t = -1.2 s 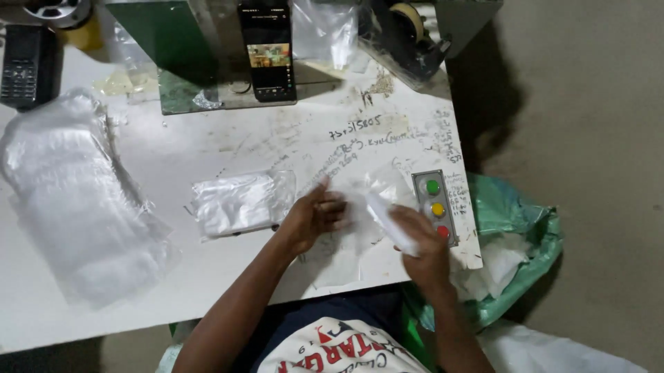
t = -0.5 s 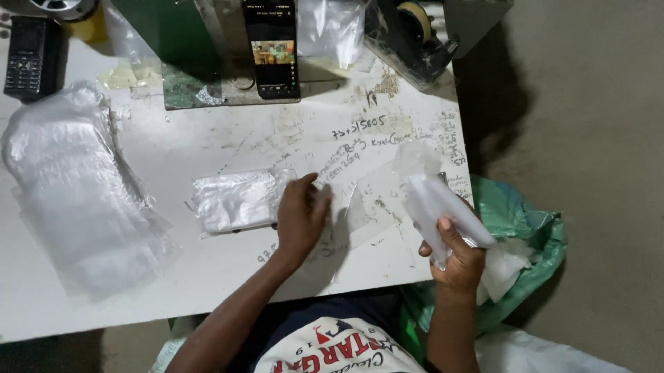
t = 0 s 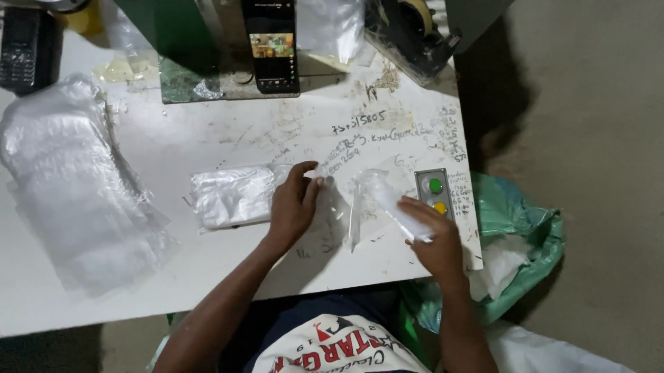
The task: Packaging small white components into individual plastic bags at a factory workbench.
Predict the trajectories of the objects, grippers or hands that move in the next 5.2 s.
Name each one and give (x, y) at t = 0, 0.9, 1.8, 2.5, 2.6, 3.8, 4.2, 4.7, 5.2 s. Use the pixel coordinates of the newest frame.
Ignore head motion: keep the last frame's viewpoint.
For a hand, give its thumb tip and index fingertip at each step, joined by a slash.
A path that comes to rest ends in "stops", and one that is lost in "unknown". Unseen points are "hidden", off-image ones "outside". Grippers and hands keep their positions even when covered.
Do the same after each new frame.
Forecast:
white bundle in clear plastic bag: (399, 209) (446, 225) (413, 208) (384, 228) (383, 219) (374, 184) (360, 169) (364, 181) (345, 242)
empty clear plastic bag: (340, 212) (345, 197) (297, 220) (190, 208) stops
left hand: (320, 181)/(317, 172) (347, 202)/(350, 204) (274, 209)/(271, 207) (333, 194)/(329, 193) (330, 187)/(321, 187) (354, 191)/(354, 188) (374, 222)/(375, 215) (365, 210)/(366, 186) (318, 217)/(325, 215)
right hand: (413, 231)/(400, 201) (450, 230)/(460, 212) (408, 216)/(409, 216) (402, 243)/(398, 217) (398, 243)/(386, 215) (378, 198)/(384, 188) (378, 185)/(368, 187) (387, 222)/(371, 186) (363, 240)/(378, 234)

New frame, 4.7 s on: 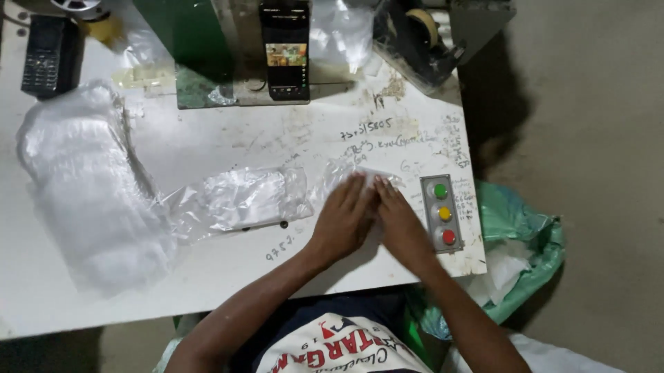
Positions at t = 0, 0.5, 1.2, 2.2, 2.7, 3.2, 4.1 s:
white bundle in clear plastic bag: (368, 189) (351, 248) (354, 279) (325, 182) (362, 190) (350, 171) (351, 174)
white bundle in clear plastic bag: (252, 198) (252, 198) (252, 198) (252, 198) (252, 198) (256, 216) (312, 277)
empty clear plastic bag: (205, 208) (205, 208) (205, 208) (205, 208) (205, 208) (205, 225) (249, 241)
left hand: (369, 217)/(371, 193) (325, 223)/(332, 221) (343, 252)/(337, 254) (333, 200)/(332, 197) (347, 197)/(346, 201) (288, 230)/(289, 226) (305, 256)/(302, 249)
right hand: (392, 229)/(376, 194) (369, 246)/(383, 240) (357, 251)/(362, 252) (464, 76)/(467, 82) (355, 197)/(358, 195) (347, 209)/(342, 177) (315, 251)/(321, 245)

